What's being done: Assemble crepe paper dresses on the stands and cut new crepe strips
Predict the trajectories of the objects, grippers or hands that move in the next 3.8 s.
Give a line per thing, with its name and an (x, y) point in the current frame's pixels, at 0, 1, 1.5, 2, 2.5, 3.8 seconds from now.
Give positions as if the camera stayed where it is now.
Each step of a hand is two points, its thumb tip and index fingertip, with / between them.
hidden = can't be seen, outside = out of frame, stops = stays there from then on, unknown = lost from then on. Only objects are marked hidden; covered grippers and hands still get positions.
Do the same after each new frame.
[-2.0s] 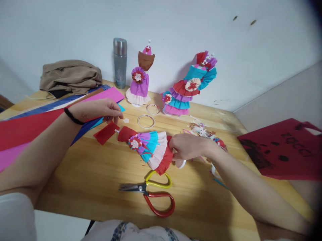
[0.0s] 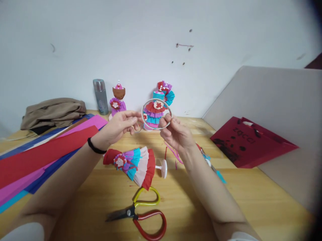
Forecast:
thin white tape roll: (156, 114) (152, 129) (145, 143) (149, 139) (145, 144) (152, 147)
left hand: (142, 121)/(143, 117) (145, 141)/(143, 145) (141, 128)/(142, 133) (139, 131)/(140, 129) (144, 138)/(150, 135) (153, 148)/(148, 149)
right hand: (169, 119)/(167, 121) (149, 139)/(152, 137) (151, 158)/(145, 149) (161, 145)/(156, 149) (156, 140)/(153, 144) (167, 143)/(154, 153)

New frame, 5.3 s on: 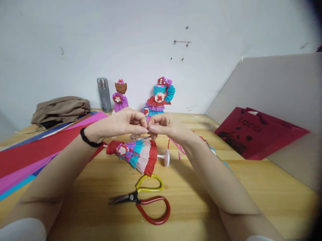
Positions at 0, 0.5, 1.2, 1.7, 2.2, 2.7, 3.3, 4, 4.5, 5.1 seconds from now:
thin white tape roll: (147, 131) (149, 134) (150, 126) (148, 128) (148, 128) (148, 129) (148, 132) (149, 129) (145, 126) (146, 120)
left hand: (150, 135)/(145, 132) (147, 133)/(143, 134) (139, 111)/(146, 137) (146, 131)/(143, 134) (147, 129)/(141, 133) (142, 134)/(144, 134) (140, 133)/(141, 135) (147, 129)/(134, 132) (141, 123)/(135, 126) (135, 117)/(137, 120)
right hand: (147, 128)/(151, 133) (163, 110)/(152, 139) (163, 119)/(164, 126) (153, 125)/(153, 130) (153, 127)/(152, 135) (159, 129)/(154, 133) (157, 130)/(153, 137) (152, 134)/(150, 134) (155, 135)/(143, 129) (161, 118)/(152, 121)

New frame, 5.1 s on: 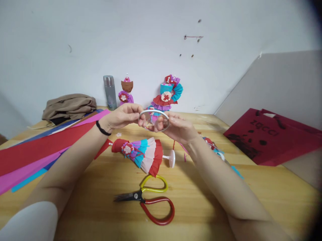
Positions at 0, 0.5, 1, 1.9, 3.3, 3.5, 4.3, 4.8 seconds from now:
thin white tape roll: (153, 120) (156, 111) (159, 111) (151, 115) (158, 131) (158, 131) (161, 126) (161, 125)
left hand: (142, 117)/(144, 120) (148, 112)/(150, 113) (151, 113)/(151, 116) (149, 109)/(150, 104) (159, 134)/(150, 141) (160, 136)/(152, 142) (155, 130)/(158, 127) (155, 127)/(153, 129)
right hand: (169, 119)/(160, 121) (158, 128)/(155, 120) (169, 112)/(163, 124) (156, 124)/(153, 126) (160, 131)/(167, 137) (160, 132)/(166, 138) (168, 126)/(168, 129) (166, 126)/(170, 131)

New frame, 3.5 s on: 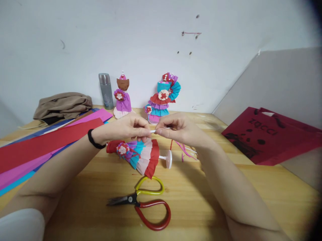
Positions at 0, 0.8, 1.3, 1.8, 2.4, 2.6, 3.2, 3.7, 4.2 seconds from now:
thin white tape roll: (153, 131) (155, 126) (156, 125) (157, 123) (156, 123) (154, 125) (154, 120) (153, 119) (152, 118)
left hand: (154, 136)/(146, 143) (149, 130)/(153, 127) (150, 126)/(148, 129) (148, 124)/(145, 126) (147, 125)/(140, 128) (148, 126)/(144, 130) (145, 118)/(141, 124) (144, 116)/(136, 121) (138, 113)/(136, 119)
right hand: (154, 132)/(161, 138) (163, 125)/(164, 129) (161, 126)/(165, 131) (162, 122)/(167, 129) (161, 124)/(171, 129) (159, 126)/(166, 132) (161, 122)/(161, 124) (164, 118)/(162, 119) (162, 116)/(157, 114)

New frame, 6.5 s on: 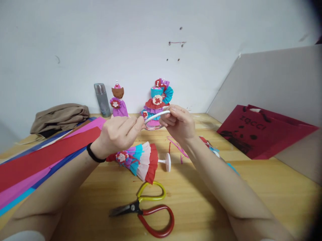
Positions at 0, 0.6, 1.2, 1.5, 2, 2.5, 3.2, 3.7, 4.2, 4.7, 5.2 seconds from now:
thin white tape roll: (157, 120) (156, 122) (160, 120) (162, 119) (161, 118) (155, 121) (154, 127) (151, 133) (152, 132) (154, 122) (153, 120)
left hand: (142, 124)/(143, 122) (138, 123)/(144, 120) (137, 125)/(147, 122) (145, 128)/(150, 117) (143, 122)/(148, 112) (137, 110)/(143, 112) (142, 116)/(147, 129) (148, 130)/(154, 144) unknown
right hand: (168, 108)/(176, 118) (167, 109)/(171, 120) (172, 107)/(174, 119) (175, 105)/(179, 119) (174, 108)/(177, 121) (166, 114)/(168, 124) (162, 119)/(165, 130) (159, 121)/(162, 131) (161, 120)/(165, 131) (163, 113)/(168, 123) (165, 111)/(167, 122)

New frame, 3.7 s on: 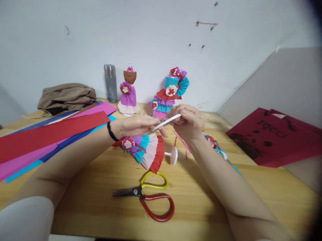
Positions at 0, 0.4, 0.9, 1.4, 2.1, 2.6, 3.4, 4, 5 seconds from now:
thin white tape roll: (167, 123) (168, 121) (171, 111) (170, 108) (154, 103) (150, 102) (154, 107) stops
scissors with red and yellow handles: (140, 192) (140, 192) (140, 192) (140, 192) (140, 192) (140, 195) (163, 120) (163, 116) (160, 117)
right hand: (180, 110)/(178, 122) (182, 109)/(181, 122) (184, 102)/(186, 114) (186, 100)/(184, 113) (169, 153)/(167, 150) (172, 215)/(144, 198) (178, 121)/(155, 125) (171, 115)/(155, 121) (167, 117)/(152, 120)

